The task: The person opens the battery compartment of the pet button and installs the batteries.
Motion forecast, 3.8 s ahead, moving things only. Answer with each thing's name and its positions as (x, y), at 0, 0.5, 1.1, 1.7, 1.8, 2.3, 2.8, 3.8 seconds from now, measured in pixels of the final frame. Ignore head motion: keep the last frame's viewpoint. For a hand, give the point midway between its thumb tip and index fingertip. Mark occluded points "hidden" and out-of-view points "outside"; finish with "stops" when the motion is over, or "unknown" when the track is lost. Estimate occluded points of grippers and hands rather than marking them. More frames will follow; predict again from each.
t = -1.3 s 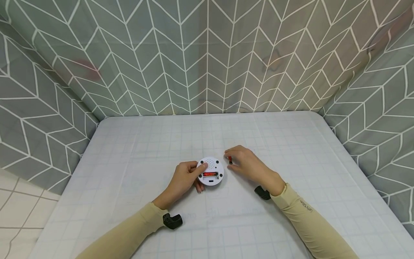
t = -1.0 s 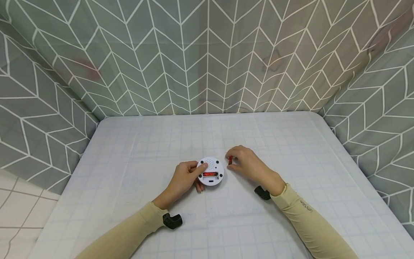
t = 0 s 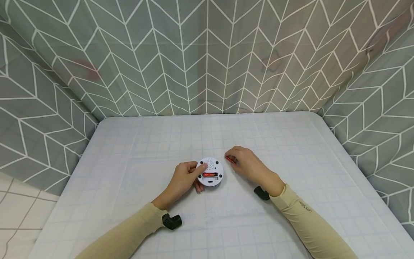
red and black battery: (232, 158) (230, 160) (229, 156) (222, 162) (221, 163) (218, 171) (218, 174) (216, 177)
right hand: (227, 161) (230, 162) (228, 159) (219, 164) (219, 166) (216, 174) (215, 176) (216, 180)

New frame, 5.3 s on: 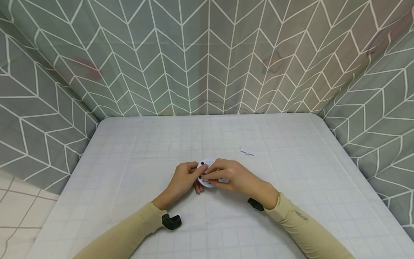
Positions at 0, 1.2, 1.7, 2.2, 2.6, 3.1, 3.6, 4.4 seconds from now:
right hand: (206, 183) (205, 186) (206, 186) (207, 186) (208, 185) (209, 184) (216, 170) (231, 151)

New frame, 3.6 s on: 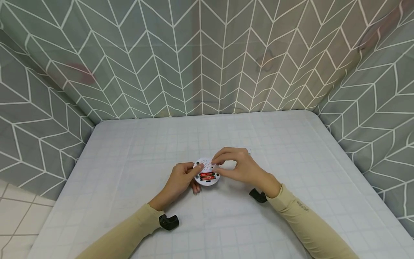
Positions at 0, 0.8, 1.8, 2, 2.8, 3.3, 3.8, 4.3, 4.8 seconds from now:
right hand: (211, 170) (227, 150) (243, 136) (246, 137) (249, 145) (246, 146) (243, 150) stops

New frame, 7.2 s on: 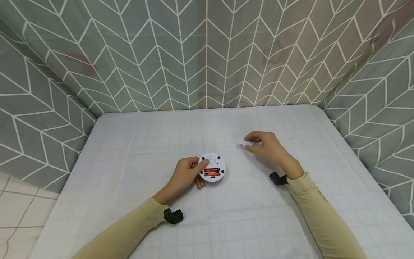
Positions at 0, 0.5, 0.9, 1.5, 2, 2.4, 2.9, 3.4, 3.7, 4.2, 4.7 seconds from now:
white battery cover: (245, 143) (232, 152) (222, 161) (219, 166) (216, 169) (213, 170) stops
right hand: (245, 145) (231, 155) (222, 164) (219, 170) (215, 173) (212, 175) stops

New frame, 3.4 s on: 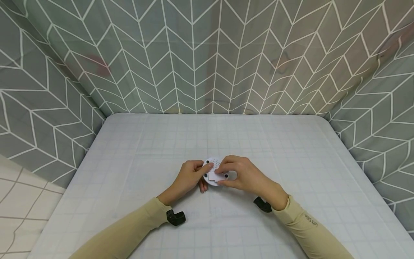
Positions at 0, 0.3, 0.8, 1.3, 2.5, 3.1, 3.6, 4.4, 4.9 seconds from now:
left hand: (209, 173) (209, 172) (209, 172) (208, 172) (210, 171) (210, 171) (211, 170) (207, 162) (208, 161)
right hand: (215, 182) (215, 182) (216, 182) (216, 180) (213, 174) (214, 173) (215, 173) (216, 171) (218, 167)

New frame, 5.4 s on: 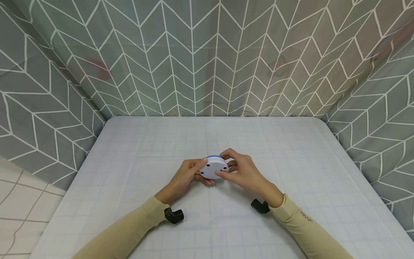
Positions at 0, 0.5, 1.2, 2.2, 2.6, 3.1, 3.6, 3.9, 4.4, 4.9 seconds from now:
left hand: (209, 164) (208, 163) (209, 162) (211, 165) (212, 167) (213, 168) stops

